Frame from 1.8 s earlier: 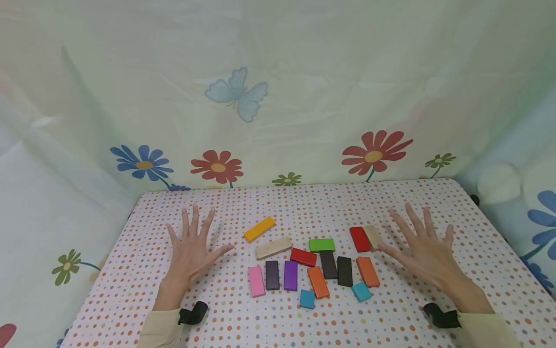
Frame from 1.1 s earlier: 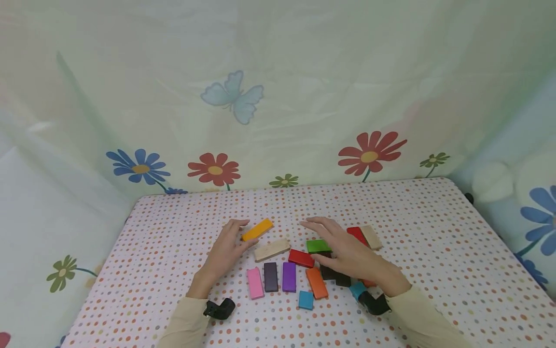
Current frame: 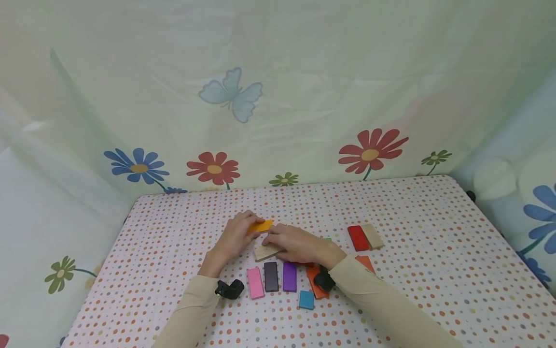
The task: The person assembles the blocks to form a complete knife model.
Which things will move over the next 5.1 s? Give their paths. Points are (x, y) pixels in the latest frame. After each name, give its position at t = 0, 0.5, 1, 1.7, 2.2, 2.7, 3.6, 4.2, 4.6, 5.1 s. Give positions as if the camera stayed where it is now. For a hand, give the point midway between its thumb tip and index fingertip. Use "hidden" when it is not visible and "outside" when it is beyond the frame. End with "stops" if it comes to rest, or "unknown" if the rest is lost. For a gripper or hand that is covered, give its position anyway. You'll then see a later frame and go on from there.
long natural wood block: (270, 250) (275, 247) (292, 225) (288, 223) (280, 226) (289, 223) stops
pink block: (255, 283) (255, 283) (255, 283) (255, 283) (255, 283) (255, 285) (249, 290) (297, 233) (323, 219) (319, 219)
right hand: (282, 251) (287, 247) (303, 226) (299, 225) (282, 234) (264, 282) (260, 290) (305, 237) (331, 222) (327, 220)

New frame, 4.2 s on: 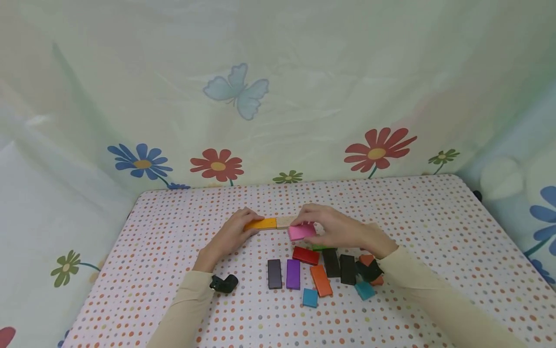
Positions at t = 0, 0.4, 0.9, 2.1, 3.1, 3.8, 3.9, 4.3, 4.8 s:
pink block: (301, 232) (327, 218) (324, 218) stops
dark plum block: (275, 274) (275, 274) (275, 274) (275, 274) (271, 279) (268, 276) (274, 263) (322, 222) (348, 214)
right hand: (309, 235) (335, 220) (332, 219) (296, 240) (282, 279) (277, 279) (282, 267) (330, 225) (355, 216)

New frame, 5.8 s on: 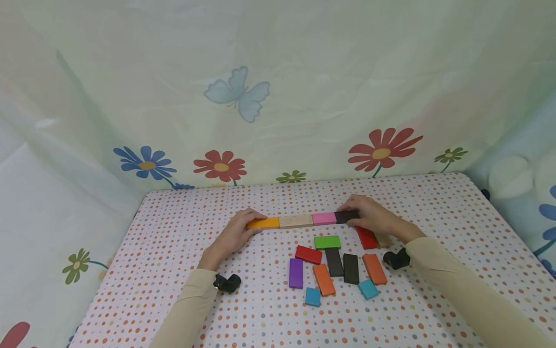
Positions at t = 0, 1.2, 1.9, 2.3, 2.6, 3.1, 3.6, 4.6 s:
bright purple block: (295, 273) (295, 279) (287, 282) (309, 254) (353, 224) (380, 215) (373, 215) (369, 214)
right hand: (354, 218) (307, 278) (296, 285) (318, 257) (360, 228) (387, 217) (381, 215) (375, 216)

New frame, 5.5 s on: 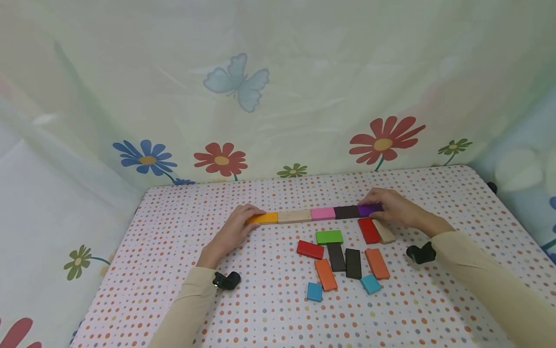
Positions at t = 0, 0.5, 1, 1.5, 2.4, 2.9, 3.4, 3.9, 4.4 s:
green block: (329, 237) (329, 237) (328, 237) (328, 237) (326, 225) stops
right hand: (376, 212) (356, 217) (334, 240) (334, 238) (336, 226) (335, 226) (324, 235) (315, 251) (316, 250)

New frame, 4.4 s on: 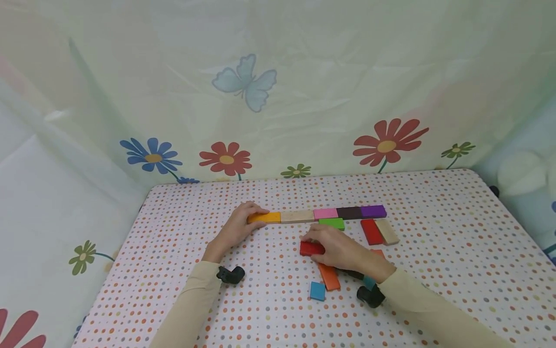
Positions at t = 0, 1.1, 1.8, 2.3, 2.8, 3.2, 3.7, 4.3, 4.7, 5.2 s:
red block: (312, 248) (306, 228) stops
dark brown block: (342, 259) (342, 259) (342, 259) (342, 259) (343, 259) (343, 260) (342, 254) (336, 240) (333, 231) (333, 234)
right hand: (319, 250) (314, 229) (315, 229) (319, 232) (345, 267) (347, 267) (349, 258) (345, 244) (341, 235) (342, 237)

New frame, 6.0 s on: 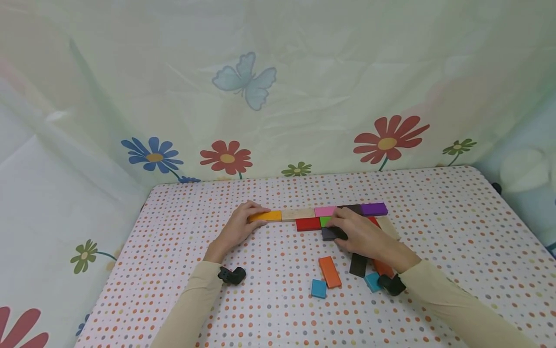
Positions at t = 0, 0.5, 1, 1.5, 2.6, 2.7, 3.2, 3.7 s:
orange block: (329, 273) (329, 273) (332, 278) (333, 278) (310, 230) stops
right hand: (343, 236) (342, 244) (339, 276) (343, 278) (318, 234) stops

